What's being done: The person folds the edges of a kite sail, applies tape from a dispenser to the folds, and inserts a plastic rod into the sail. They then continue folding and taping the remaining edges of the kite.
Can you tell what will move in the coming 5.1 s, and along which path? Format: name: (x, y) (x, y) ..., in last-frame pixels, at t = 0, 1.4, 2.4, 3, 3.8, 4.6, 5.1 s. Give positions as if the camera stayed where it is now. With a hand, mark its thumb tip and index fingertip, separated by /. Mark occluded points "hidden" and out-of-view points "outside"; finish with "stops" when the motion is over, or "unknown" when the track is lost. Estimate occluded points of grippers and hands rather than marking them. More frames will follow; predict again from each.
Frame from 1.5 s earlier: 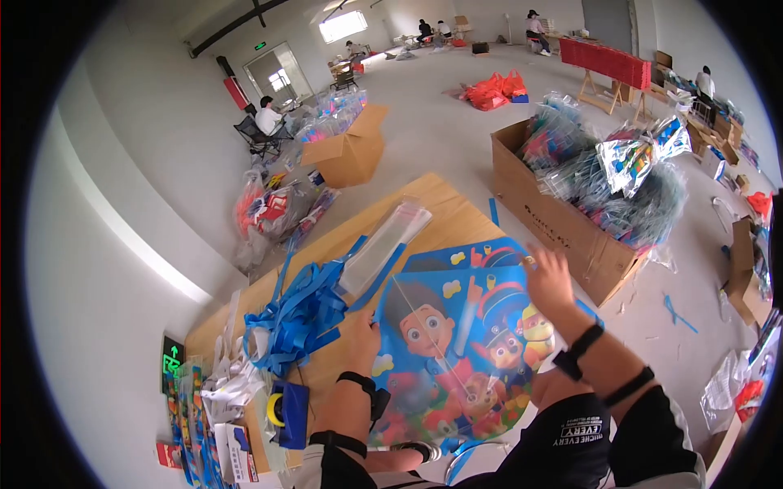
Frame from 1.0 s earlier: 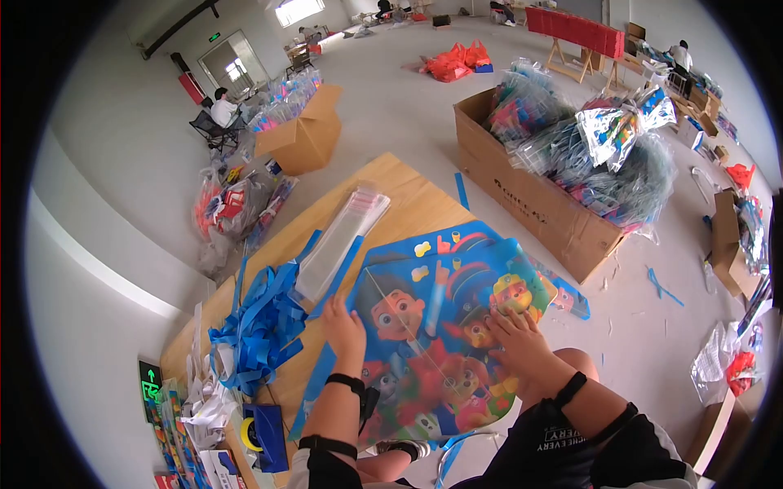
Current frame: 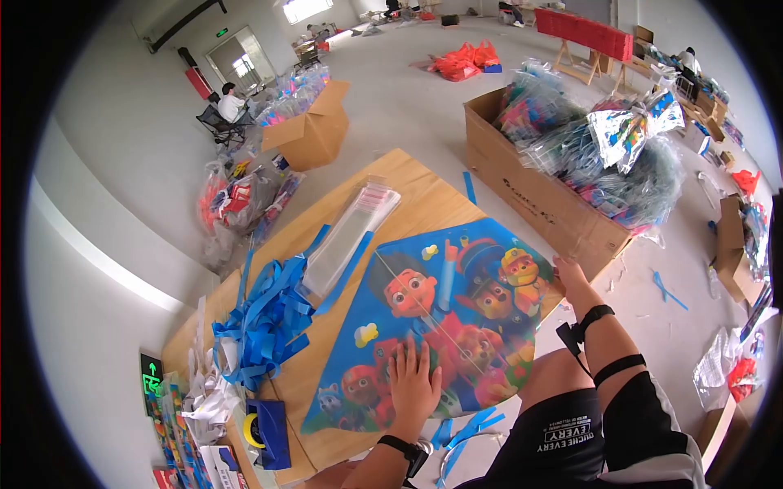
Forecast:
blue cartoon-printed kite sail: (434, 328) (430, 337) (418, 344) stops
left hand: (438, 369)/(425, 343) (354, 415)/(337, 395) (351, 417)/(333, 402) outside (275, 486)/(273, 487) outside (276, 476)/(272, 476)
right hand: (553, 255)/(550, 260) (496, 351)/(498, 314) (533, 385)/(527, 381) (525, 379)/(517, 380) (523, 380)/(514, 381) stops

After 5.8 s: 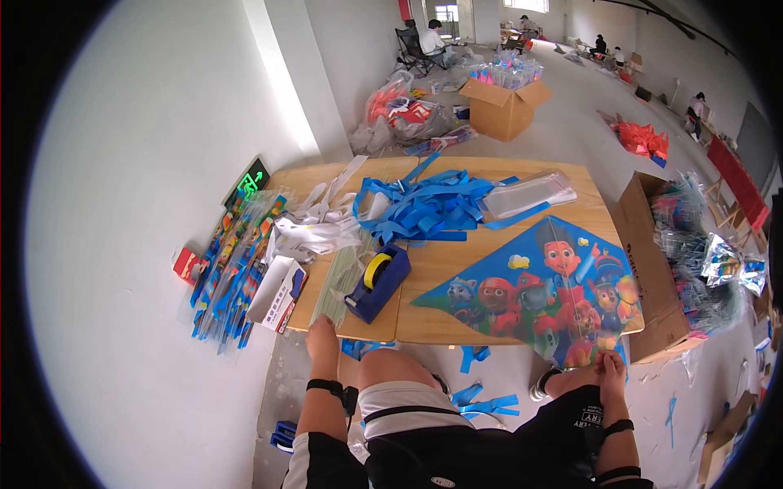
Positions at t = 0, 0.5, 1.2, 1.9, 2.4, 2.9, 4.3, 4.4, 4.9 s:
thin white plastic rod: hidden hidden hidden hidden hidden (270, 376) (615, 321) (614, 318) (604, 304)
left hand: (334, 327)/(329, 325) (341, 324)/(338, 322) (335, 322)/(331, 322) (341, 331)/(336, 331) (321, 342)/(318, 340) (263, 424)/(268, 429) (297, 268)/(296, 270) (302, 264)/(301, 266) (306, 262)/(307, 263)
right hand: (606, 354)/(600, 352) (603, 353)/(597, 351) (607, 354)/(601, 352) (605, 353)/(598, 351) (607, 355)/(601, 353) (567, 358)/(562, 359) (575, 399)/(573, 391) (574, 396)/(572, 389) (571, 387)/(569, 379)

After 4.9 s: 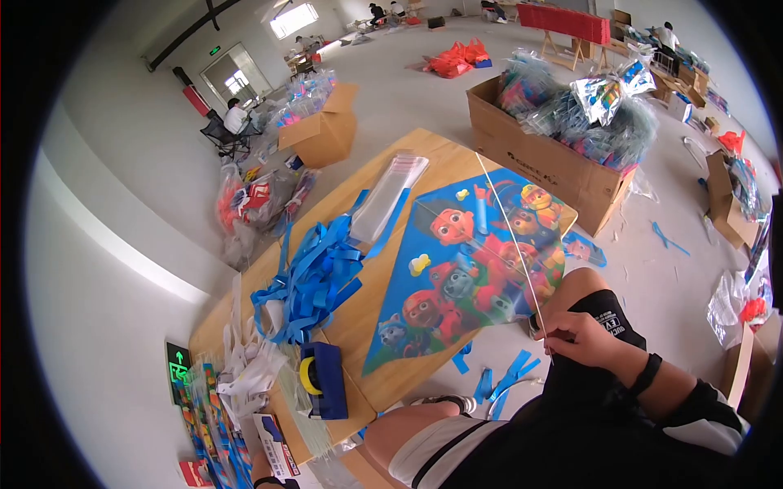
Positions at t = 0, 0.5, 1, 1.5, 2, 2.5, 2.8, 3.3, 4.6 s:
thin white plastic rod: (516, 248) (512, 251) (512, 253) (569, 213) (654, 266) (674, 263) (678, 266) (666, 241) (541, 287)
left hand: (261, 410)/(262, 409) (254, 399)/(255, 397) (246, 399)/(247, 396) (252, 412)/(248, 409) (493, 406)/(487, 395) (525, 399)/(525, 389) (526, 399)/(520, 386) (530, 397)/(526, 389) (494, 371)/(492, 367)
right hand: (548, 344)/(540, 339) (547, 346)/(540, 343) (550, 343)/(543, 339) (533, 317)/(526, 317) (581, 362)/(578, 353) (590, 360)/(589, 349) (584, 365)/(584, 353) (571, 365)/(573, 355) (503, 349)/(518, 360)

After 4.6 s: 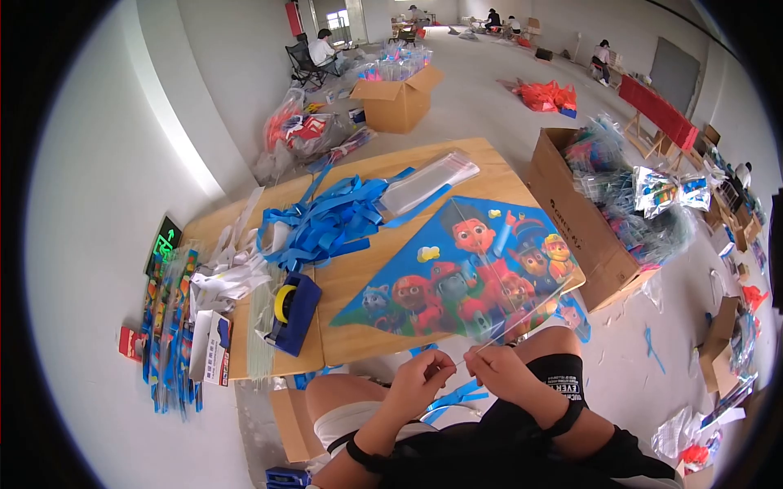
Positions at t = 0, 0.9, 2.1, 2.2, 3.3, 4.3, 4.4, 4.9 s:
thin white plastic rod: (526, 318) (454, 292) (415, 272) (415, 270) (392, 264) stops
left hand: (451, 372)/(450, 368) (409, 313)/(407, 311) (392, 297)/(388, 294) (389, 295)/(387, 293) (394, 314)/(377, 290) stops
right hand: (468, 355)/(476, 373) (478, 309)/(481, 279) (453, 308)/(446, 286) (454, 308)/(446, 286) (391, 291)/(388, 281) (392, 277)/(397, 277) stops

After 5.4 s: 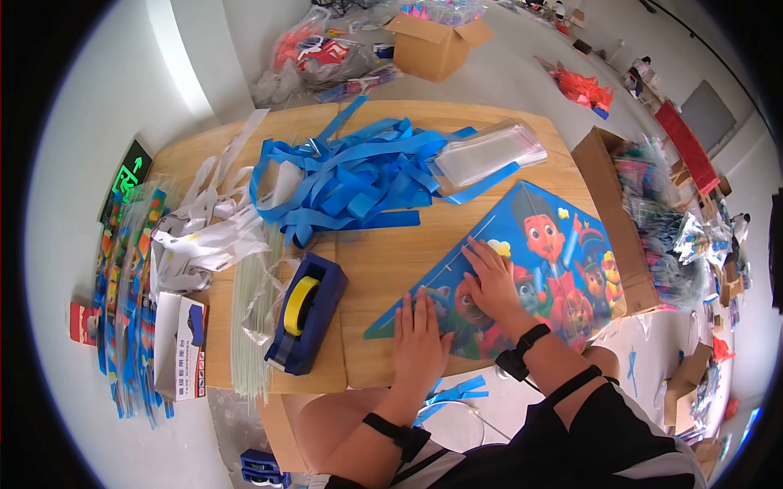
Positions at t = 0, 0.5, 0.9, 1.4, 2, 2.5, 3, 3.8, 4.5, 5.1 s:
left hand: (450, 334)/(427, 299) (449, 334)/(427, 300) (449, 336)/(427, 300) (448, 336)/(429, 301) (462, 337)/(464, 314) (535, 418)/(543, 410) outside (288, 409)/(278, 394) (252, 309)/(272, 337) (223, 304)/(256, 316)
right hand: (469, 275)/(468, 252) (453, 277)/(448, 264) (461, 270)/(462, 252) unknown

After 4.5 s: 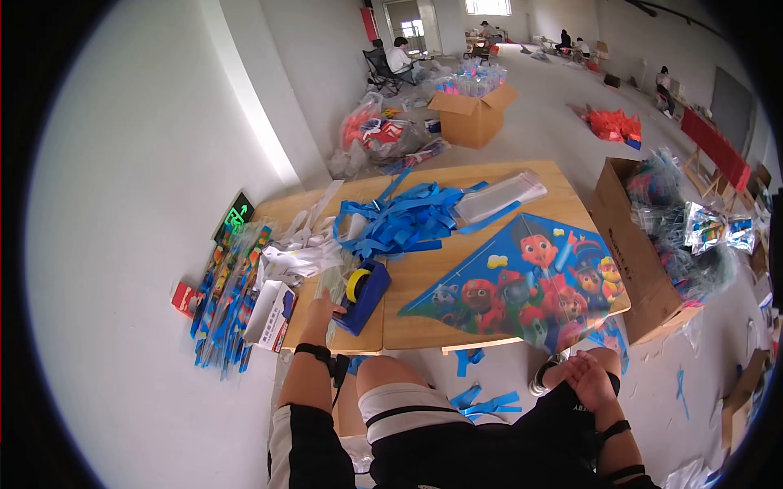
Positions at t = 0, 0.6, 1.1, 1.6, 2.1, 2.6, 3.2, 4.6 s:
strip of clear tape: hidden hidden (303, 345) (285, 390) (282, 396) (285, 389) (295, 374) (586, 332)
left hand: (329, 286)/(337, 311) (313, 274)/(330, 289) (268, 361)/(298, 385) (217, 444)/(249, 449) (233, 445)/(249, 436) (238, 439)/(246, 432) (273, 453)/(272, 450) (445, 374)/(444, 370)
right hand: (591, 357)/(580, 354) (590, 359)/(580, 357) (549, 370)/(540, 366) (360, 349)/(359, 352) (332, 325)/(327, 337) (333, 323)/(327, 334) (331, 309)/(326, 306) (667, 283)/(666, 270)

